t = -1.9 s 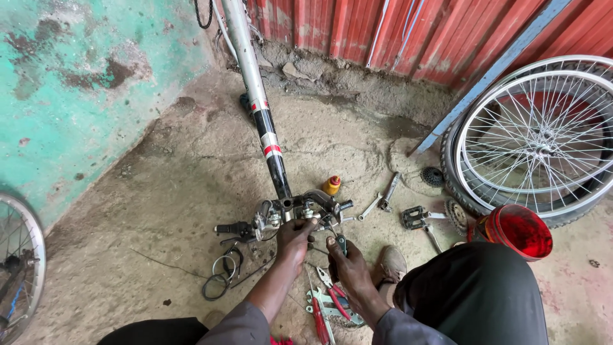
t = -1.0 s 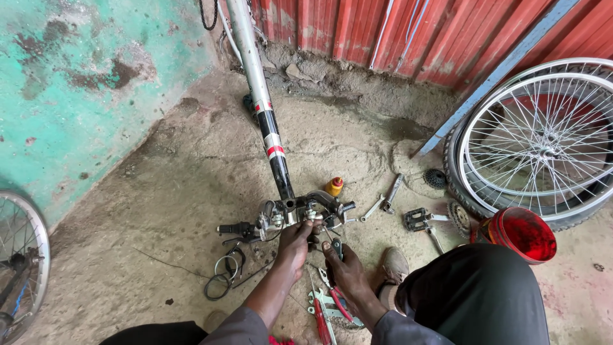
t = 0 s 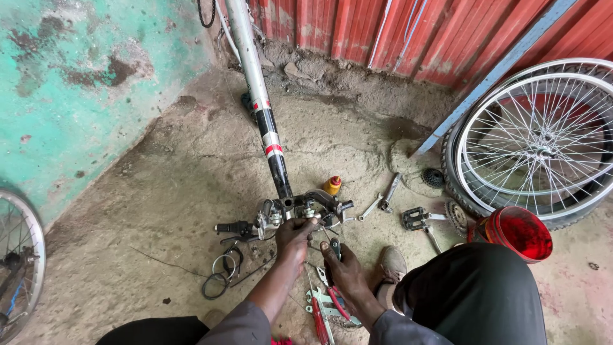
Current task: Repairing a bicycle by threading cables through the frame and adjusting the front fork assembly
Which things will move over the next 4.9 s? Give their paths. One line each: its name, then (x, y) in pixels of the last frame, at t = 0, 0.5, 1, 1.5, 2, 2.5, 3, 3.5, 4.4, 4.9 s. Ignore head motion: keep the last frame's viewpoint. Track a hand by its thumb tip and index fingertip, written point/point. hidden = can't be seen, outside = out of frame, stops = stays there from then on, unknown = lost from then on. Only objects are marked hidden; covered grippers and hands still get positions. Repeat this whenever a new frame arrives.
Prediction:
green and black folding hex key set: (335, 249) (335, 250) (332, 251) (323, 250) (319, 249) (320, 247) (318, 254) (315, 254) (319, 248) (315, 245)
left hand: (316, 224)/(308, 225) (315, 224)/(311, 225) (313, 229)/(319, 243) (320, 238)/(316, 238) (315, 236)/(310, 228) (314, 229)/(316, 231) (307, 239)/(304, 241) (298, 231)/(312, 237) (310, 233)/(315, 235) (309, 227)/(316, 230)
right hand: (324, 248)/(338, 244) (322, 251)/(333, 247) (319, 252)/(337, 245) (308, 260)/(319, 252) (310, 261)/(323, 246) (307, 250)/(321, 240) (318, 245)/(316, 231) (305, 248)/(299, 252) (301, 251)/(327, 240) (314, 247)/(318, 245)

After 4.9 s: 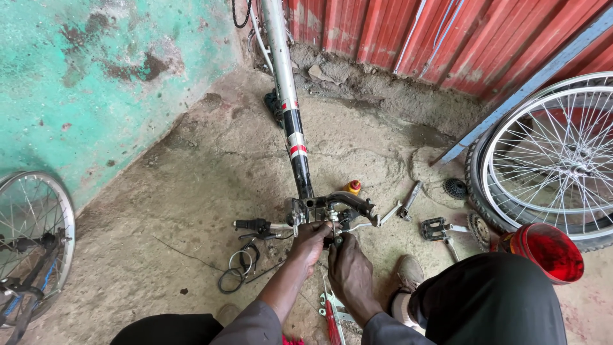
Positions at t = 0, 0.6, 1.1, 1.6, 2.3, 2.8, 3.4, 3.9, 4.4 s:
green and black folding hex key set: (336, 243) (344, 245) (337, 248) (337, 255) (345, 244) (339, 257) (339, 246) (338, 244) (336, 242)
left hand: (331, 225)/(338, 228) (337, 231)/(334, 233) (336, 230)/(332, 232) (333, 234)/(329, 234) (325, 236)/(321, 237) (325, 237)/(327, 241) (317, 235)/(322, 236) (313, 238)/(319, 236) (310, 237)/(317, 247)
right hand: (336, 246)/(340, 244) (333, 243)/(345, 238) (331, 254)/(337, 238) (347, 242)/(345, 235) (333, 242)/(341, 238) (351, 228)/(326, 241) (330, 242)/(341, 231) (330, 233)/(335, 231) (328, 236)/(337, 238)

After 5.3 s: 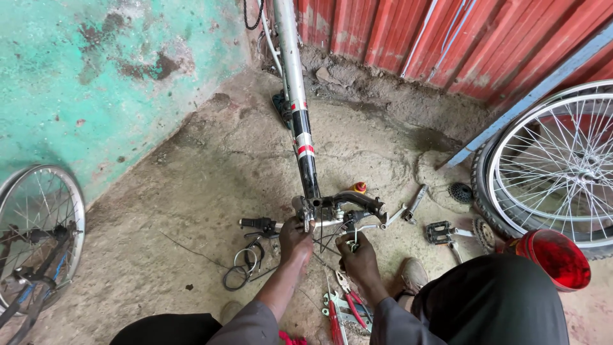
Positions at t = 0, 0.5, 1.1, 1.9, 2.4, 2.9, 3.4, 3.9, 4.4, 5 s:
green and black folding hex key set: (351, 248) (329, 265) (317, 252) (315, 247) (314, 249) (309, 250) (316, 266) (363, 242) (319, 245) (313, 248)
left hand: (314, 229)/(306, 220) (312, 236)/(313, 245) (311, 236)/(310, 237) (309, 230)/(305, 228) (309, 229)/(308, 229) (308, 234)/(303, 227) (302, 231)/(297, 229) (312, 232)/(303, 226) (311, 228)/(316, 241) (307, 237)/(307, 231)
right hand: (337, 242)/(341, 242) (335, 243)/(318, 243) (303, 258)/(315, 240) (308, 252)/(316, 235) (316, 234)/(306, 248) (316, 230)/(311, 252) (327, 248)/(314, 258) (359, 224)/(351, 236) (312, 243)/(312, 244) (310, 241)/(308, 238)

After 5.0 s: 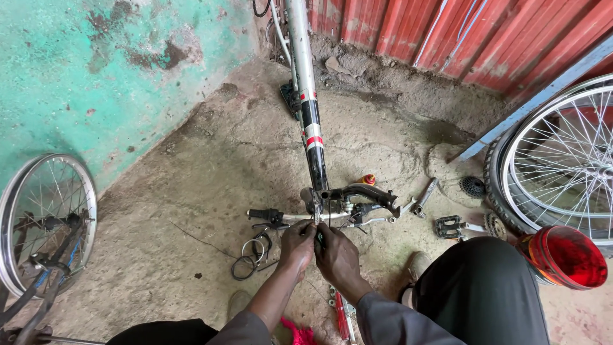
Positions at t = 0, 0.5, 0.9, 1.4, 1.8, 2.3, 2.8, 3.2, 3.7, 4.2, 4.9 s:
green and black folding hex key set: (321, 241) (321, 239) (323, 237) (328, 235) (325, 239) (326, 256) (373, 225) (365, 224) (360, 227) (358, 227) (369, 229)
left hand: (315, 230)/(314, 224) (316, 230)/(313, 223) (317, 225)/(318, 224) (317, 223)/(320, 224) (316, 227)/(316, 223) (322, 234)/(320, 244) (300, 221)/(300, 212) (307, 225)/(315, 220) (305, 215)/(307, 219) (318, 221)/(314, 215) (343, 235)/(337, 228)
right hand: (317, 234)/(316, 231) (318, 237)/(322, 231) (317, 234)/(321, 234) (320, 229)/(321, 240) (317, 233)/(320, 238) (316, 260)/(319, 258) (365, 204)/(364, 206) (367, 203)/(357, 205) (364, 206)/(352, 207) (362, 206)/(350, 207) (368, 210)/(362, 216)

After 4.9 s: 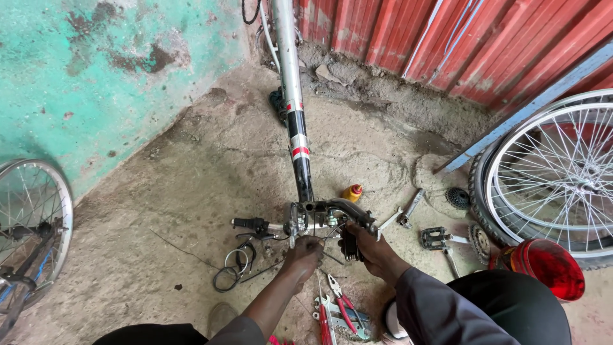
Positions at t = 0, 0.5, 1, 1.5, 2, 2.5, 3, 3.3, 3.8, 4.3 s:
green and black folding hex key set: (351, 243) (351, 247) (341, 241) (343, 246) (342, 250) (348, 245) (366, 236) (366, 236) (356, 243) (359, 246)
left hand: (325, 249)/(319, 240) (315, 228)/(316, 223) (306, 220)/(320, 227) (315, 231)/(324, 229) (318, 232)/(320, 228) (320, 227)/(319, 223) (342, 238)/(345, 240) (351, 243)/(349, 237) (344, 251)/(343, 249) (343, 248)/(337, 240)
right hand: (350, 224)/(344, 230) (347, 230)/(341, 229) (338, 221)/(331, 224) (341, 233)/(333, 228) (348, 253)/(338, 234) (348, 228)/(340, 224) (362, 212)/(352, 219) (365, 211)/(355, 222) (348, 229)/(347, 225) (364, 226)/(344, 230)

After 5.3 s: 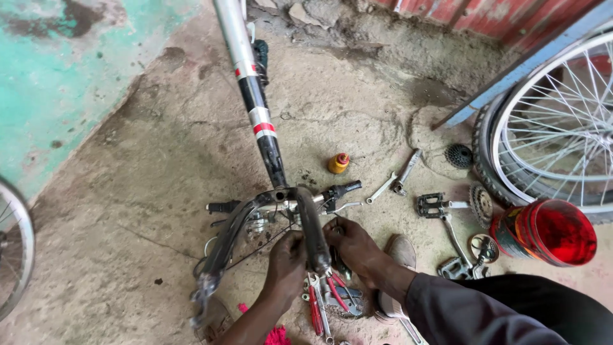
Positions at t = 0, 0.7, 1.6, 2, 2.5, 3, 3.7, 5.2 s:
green and black folding hex key set: (339, 263) (327, 231) (333, 236) (329, 238) (352, 259) (366, 272) stops
red-handled pliers: (333, 284) (333, 284) (333, 284) (333, 284) (333, 284) (327, 269) (327, 268) (344, 215)
left hand: (312, 244)/(317, 240) (287, 219)/(294, 212) (287, 216)/(291, 212) (284, 215)/(298, 219) (285, 236)/(303, 236) (295, 240)/(300, 245) (292, 235)/(296, 255) (292, 222)/(294, 205)
right hand: (324, 233)/(320, 236) (318, 205)/(318, 202) (322, 206)/(321, 205) (315, 210)/(313, 218) (345, 252)/(349, 249) (337, 280)/(339, 270) (323, 279)/(328, 291) (367, 227)/(365, 218)

